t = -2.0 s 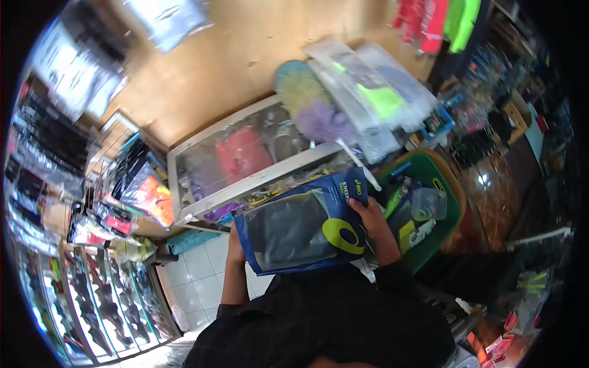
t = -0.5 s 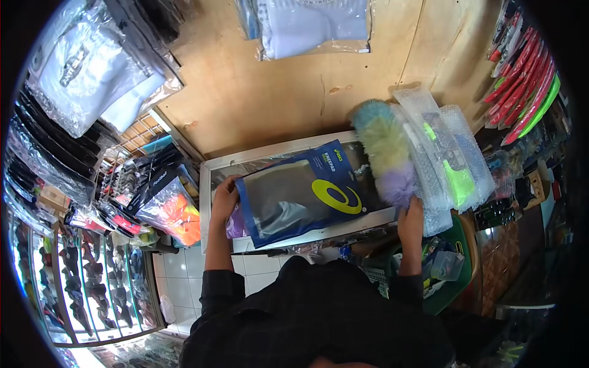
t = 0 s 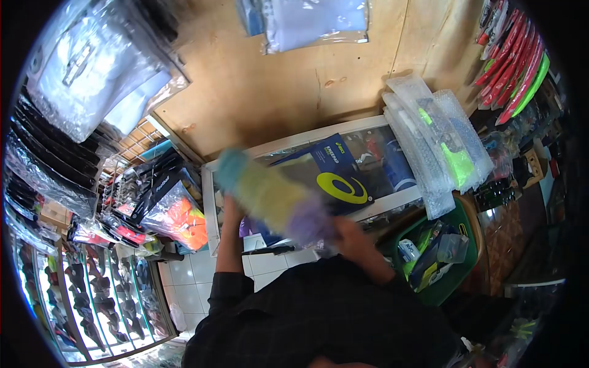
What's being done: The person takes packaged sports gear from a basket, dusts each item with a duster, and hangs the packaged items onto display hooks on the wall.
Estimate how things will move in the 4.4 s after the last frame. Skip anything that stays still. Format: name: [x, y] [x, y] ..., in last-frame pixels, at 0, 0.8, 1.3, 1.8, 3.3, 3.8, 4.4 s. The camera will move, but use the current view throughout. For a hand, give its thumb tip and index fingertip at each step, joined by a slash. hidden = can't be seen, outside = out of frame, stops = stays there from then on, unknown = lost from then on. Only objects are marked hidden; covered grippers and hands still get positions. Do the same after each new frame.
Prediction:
blue and lime ASICS kneepad package: [308, 187] [305, 187] [294, 157] [301, 163] [296, 183] [287, 195] [278, 203]
multicolored fluffy duster: [276, 200] [300, 220] [394, 183] [351, 167] [350, 163] [382, 152] [383, 149]
left hand: [244, 188]/[245, 180] [242, 185]/[242, 180] [226, 167]/[228, 162] [257, 193]/[257, 189] [247, 192]/[250, 200] [227, 206]/[235, 205] [335, 221]/[339, 197]
right hand: [332, 237]/[328, 223] [344, 269]/[345, 260] [389, 240]/[388, 235] [367, 227]/[368, 219] [373, 214]/[370, 203] [396, 204]/[401, 188] [342, 233]/[348, 217]

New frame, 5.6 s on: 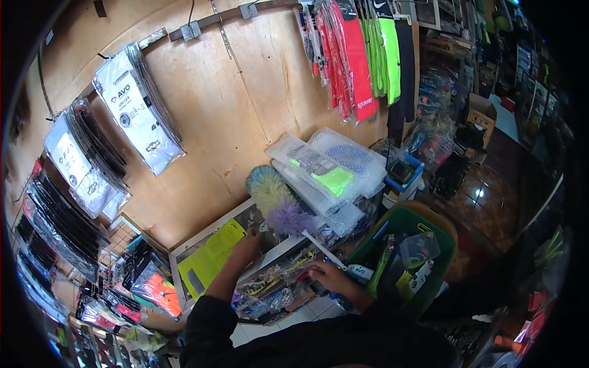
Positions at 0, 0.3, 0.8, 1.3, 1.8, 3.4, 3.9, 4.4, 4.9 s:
blue and lime ASICS kneepad package: [214, 257] [205, 236] [283, 216] [307, 53] [289, 31] [193, 108] stops
left hand: [259, 248]/[262, 237] [187, 234]/[189, 215] [226, 181]/[201, 160] [243, 24]/[242, 28] [247, 4]/[244, 8] unknown
right hand: [310, 273]/[306, 266] [293, 244]/[288, 224] [313, 169]/[305, 164] [329, 9]/[332, 9] outside unknown

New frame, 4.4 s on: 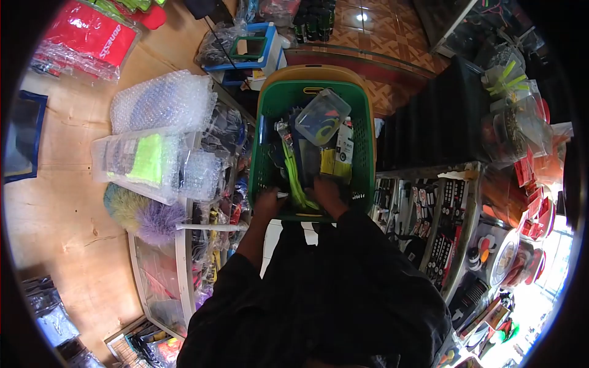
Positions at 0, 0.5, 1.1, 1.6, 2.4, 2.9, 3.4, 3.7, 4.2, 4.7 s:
blue and lime ASICS kneepad package: [309, 160] [300, 159] [279, 196] [171, 305] [161, 307] [161, 305] [156, 299] [158, 305] [162, 283] [163, 292]
multicolored fluffy duster: [143, 215] [143, 215] [143, 215] [143, 215] [138, 213] [159, 268] [164, 285] [161, 258] [182, 294] [178, 257]
left hand: [286, 199]/[279, 192] [289, 197]/[284, 185] [279, 249]/[272, 225] [179, 332]/[167, 318] [159, 322]/[168, 326] [151, 315]/[153, 314] [152, 317]/[151, 314] [153, 320]/[152, 316] [160, 313]/[157, 309] [156, 320]/[154, 316]
right hand: [309, 188]/[315, 180] [305, 192]/[309, 192] [328, 164]/[324, 146] [181, 253]/[172, 242] [165, 230]/[151, 220] [185, 290]/[179, 281] [190, 296]/[184, 290] [192, 289]/[185, 282] [209, 296]/[204, 290] [220, 275]/[216, 268]

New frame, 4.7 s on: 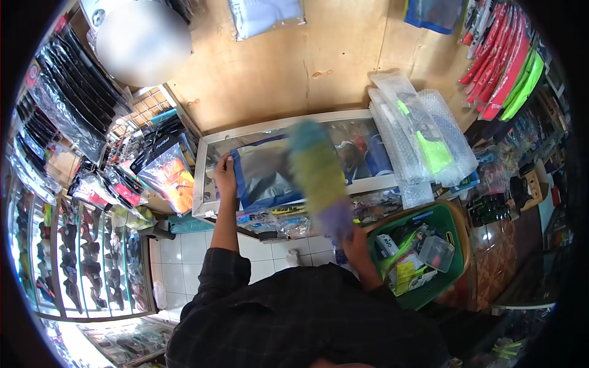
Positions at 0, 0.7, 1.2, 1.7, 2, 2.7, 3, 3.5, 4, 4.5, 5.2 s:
blue and lime ASICS kneepad package: [285, 170] [282, 168] [276, 166] [264, 146] [250, 127] [254, 148] [258, 149] [270, 143] [263, 141] [261, 146] [369, 207]
multicolored fluffy duster: [320, 179] [334, 177] [290, 158] [336, 135] [380, 134] [279, 143] [273, 144] [250, 163] [352, 126] [378, 130] [378, 130]
left hand: [229, 159]/[231, 155] [239, 190]/[238, 204] [224, 157]/[226, 169] [220, 133]/[221, 140] [223, 155]/[218, 149] [233, 167]/[228, 164] [221, 158]/[220, 154] [218, 148]/[222, 150] [235, 145]/[223, 130] [318, 156]/[316, 143] [275, 166]/[299, 166]
right hand: [339, 235]/[342, 228] [337, 234]/[338, 225] [325, 203]/[325, 191] [347, 190]/[348, 181] [368, 191]/[368, 184] [301, 189]/[302, 180] [293, 195]/[292, 189] [297, 205]/[296, 196] [368, 176]/[375, 164] [362, 204]/[367, 191] [396, 211]/[424, 168]

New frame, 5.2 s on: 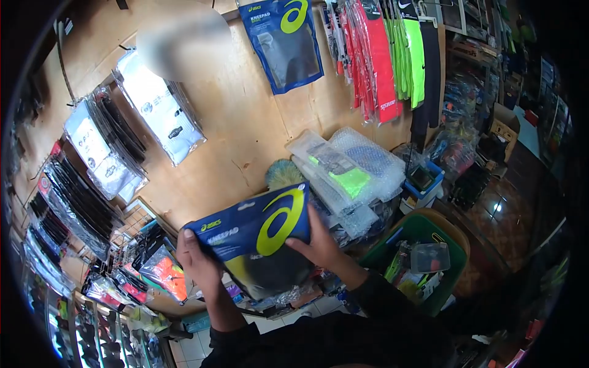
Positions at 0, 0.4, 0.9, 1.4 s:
blue and lime ASICS kneepad package: [255, 241] [309, 149] [308, 41] [301, 46]
left hand: [183, 229]/[200, 228] [264, 133]/[237, 112] [286, 13]/outside [280, 20]/[254, 1]
right hand: [290, 239]/[302, 200] [353, 136]/[366, 115] [343, 11]/[359, 5] [328, 18]/[344, 14]

